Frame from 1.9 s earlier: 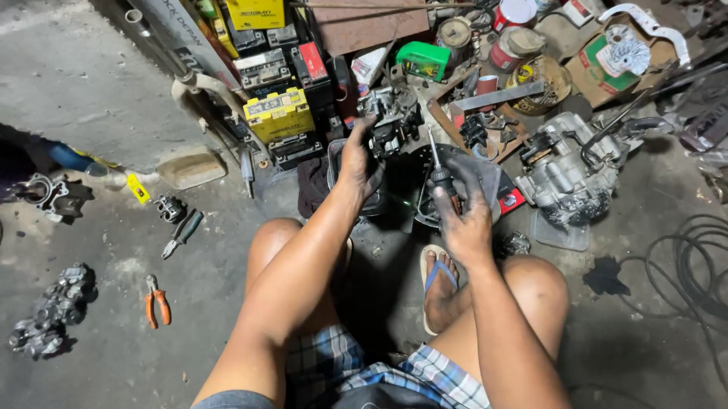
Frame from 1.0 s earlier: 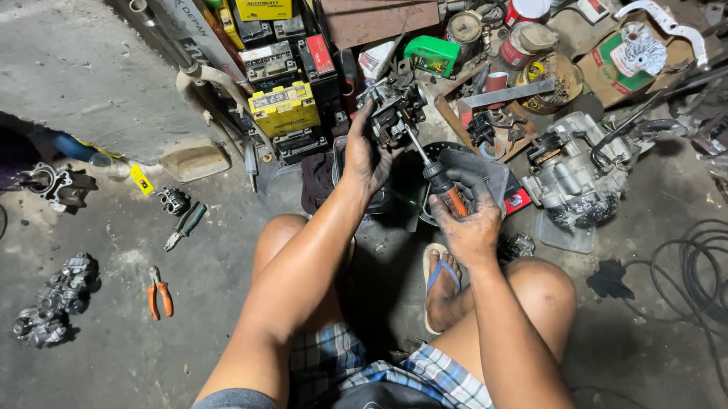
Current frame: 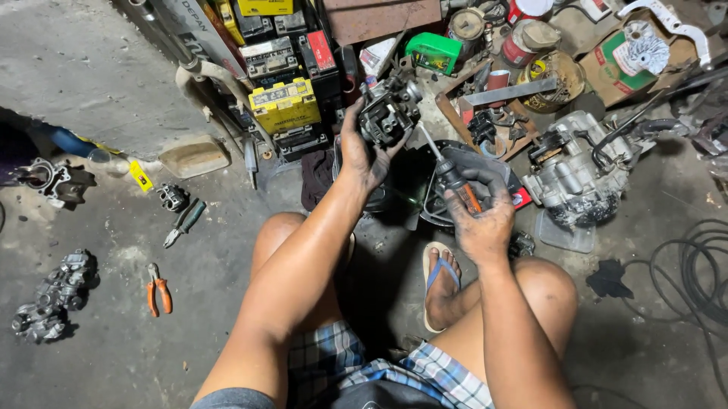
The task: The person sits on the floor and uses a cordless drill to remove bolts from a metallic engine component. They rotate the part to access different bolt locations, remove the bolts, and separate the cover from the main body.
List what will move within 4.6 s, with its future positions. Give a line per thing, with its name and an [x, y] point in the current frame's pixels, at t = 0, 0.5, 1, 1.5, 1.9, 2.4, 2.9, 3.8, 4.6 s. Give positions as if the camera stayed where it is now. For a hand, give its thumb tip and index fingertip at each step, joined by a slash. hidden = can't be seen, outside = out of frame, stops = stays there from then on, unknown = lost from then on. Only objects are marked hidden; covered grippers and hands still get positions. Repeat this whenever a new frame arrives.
silver metal carburetor: [388, 114] [387, 117] [406, 132] [398, 121] [406, 130] [422, 154] [413, 168] [398, 158] [395, 166]
orange and black screwdriver: [447, 170] [441, 170] [450, 174] [450, 173] [455, 156] [460, 157] [462, 158] [471, 163] [464, 168]
left hand: [364, 94]/[383, 102] [364, 98]/[386, 104] [383, 108]/[387, 111] [380, 108]/[379, 114] [388, 109]/[379, 110] [396, 117]/[379, 113] [409, 134]/[392, 138] [395, 120]/[383, 121] [406, 131]/[395, 121]
right hand: [446, 188]/[461, 169] [443, 191]/[458, 173] [449, 187]/[464, 167] [455, 190]/[451, 179] [433, 150]/[440, 156] [423, 159]/[442, 160] [437, 170]/[461, 153] [485, 171]/[503, 163] [494, 166]/[492, 169]

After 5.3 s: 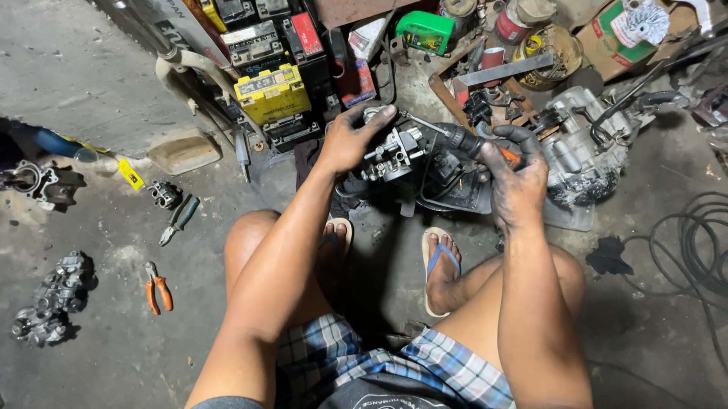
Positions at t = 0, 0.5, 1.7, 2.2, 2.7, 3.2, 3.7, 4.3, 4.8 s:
right hand: [489, 140]/[501, 128] [500, 133]/[500, 136] [509, 132]/[498, 133] [513, 129]/[494, 131] [525, 127]/[498, 138] [516, 122]/[511, 128] [524, 127]/[518, 128] [515, 123]/[512, 117] [505, 136]/[522, 117]

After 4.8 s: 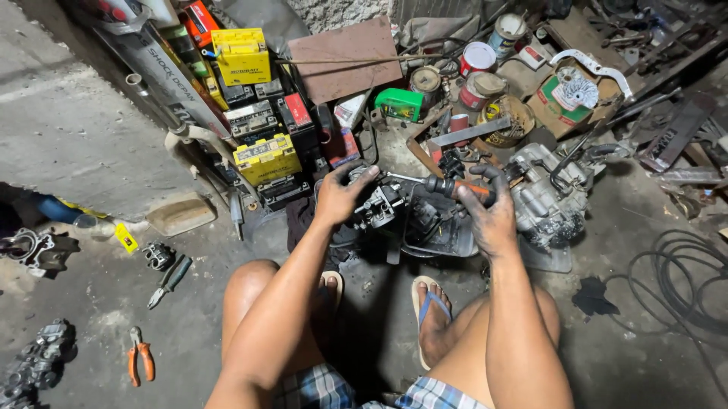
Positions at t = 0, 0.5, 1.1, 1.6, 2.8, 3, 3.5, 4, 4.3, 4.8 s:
right hand: [467, 185]/[479, 169] [468, 178]/[470, 174] [459, 183]/[463, 172] [457, 191]/[470, 173] [461, 189]/[473, 176] [474, 179]/[472, 177] [464, 181]/[474, 171] [458, 189]/[470, 171] [459, 189]/[469, 172] [452, 189]/[465, 170]

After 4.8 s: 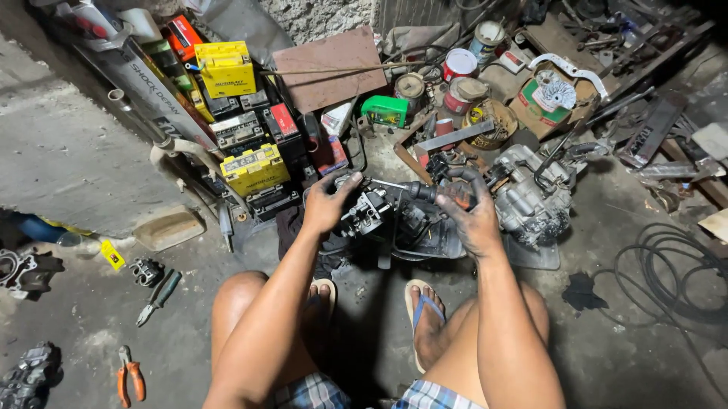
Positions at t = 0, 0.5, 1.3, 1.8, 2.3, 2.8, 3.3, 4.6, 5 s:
right hand: [436, 192]/[449, 173] [445, 195]/[461, 170] [456, 185]/[465, 173] [459, 180]/[457, 179] [474, 173]/[467, 172] [451, 184]/[463, 173] [449, 179]/[462, 165] [451, 183]/[459, 171] [467, 180]/[459, 173]

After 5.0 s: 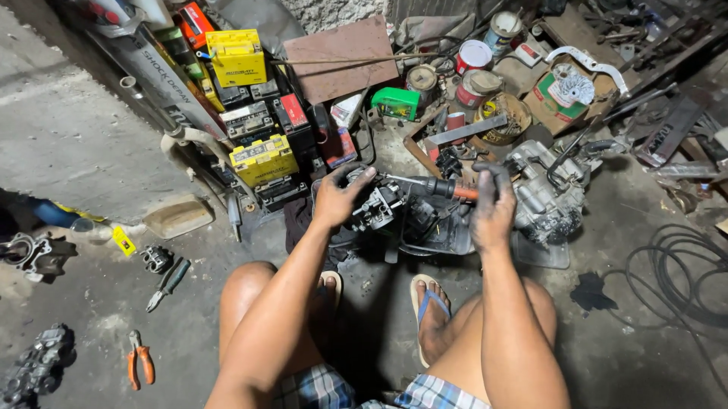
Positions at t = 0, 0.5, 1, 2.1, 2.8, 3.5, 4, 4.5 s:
silver metal carburetor: [373, 203] [375, 203] [376, 204] [377, 206] [388, 216] stops
orange and black screwdriver: [438, 187] [440, 187] [443, 186] [449, 177] hidden hidden hidden hidden
left hand: [371, 170]/[365, 167] [370, 171]/[364, 167] [373, 172]/[366, 168] [375, 171]/[366, 167] [401, 185]/[386, 176] stops
right hand: [480, 175]/[471, 168] [475, 178]/[482, 165] [481, 174]/[478, 178] [496, 173]/[503, 172] [408, 194]/[410, 189] [406, 196]/[407, 195] [406, 200]/[408, 193] [399, 199]/[403, 189]

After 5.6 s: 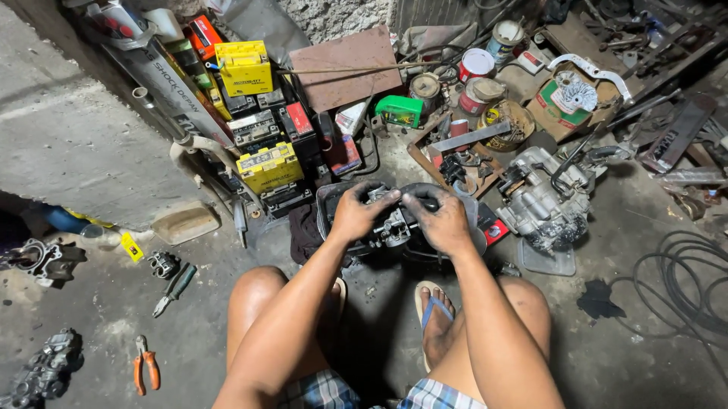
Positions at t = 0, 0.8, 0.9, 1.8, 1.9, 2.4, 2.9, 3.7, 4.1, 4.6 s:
silver metal carburetor: [389, 220] [388, 220] [387, 220] [387, 220] [386, 220] [388, 214] [396, 204] [379, 187] [381, 182] [393, 184]
left hand: [401, 193]/[387, 185] [399, 193]/[384, 184] [399, 194]/[384, 185] [399, 193]/[385, 183] [399, 192]/[384, 183] [383, 182]/[370, 183] [372, 165]/[374, 180] [344, 153]/[355, 169] [346, 154]/[353, 164] [337, 166]/[349, 166]
right hand: [406, 198]/[407, 198] [402, 206]/[404, 195] [402, 206]/[405, 195] [403, 200]/[402, 199] [401, 206]/[403, 198] [424, 221]/[433, 213] [438, 236]/[436, 230] [402, 195]/[411, 178] [381, 216]/[412, 180] [386, 208]/[423, 168]

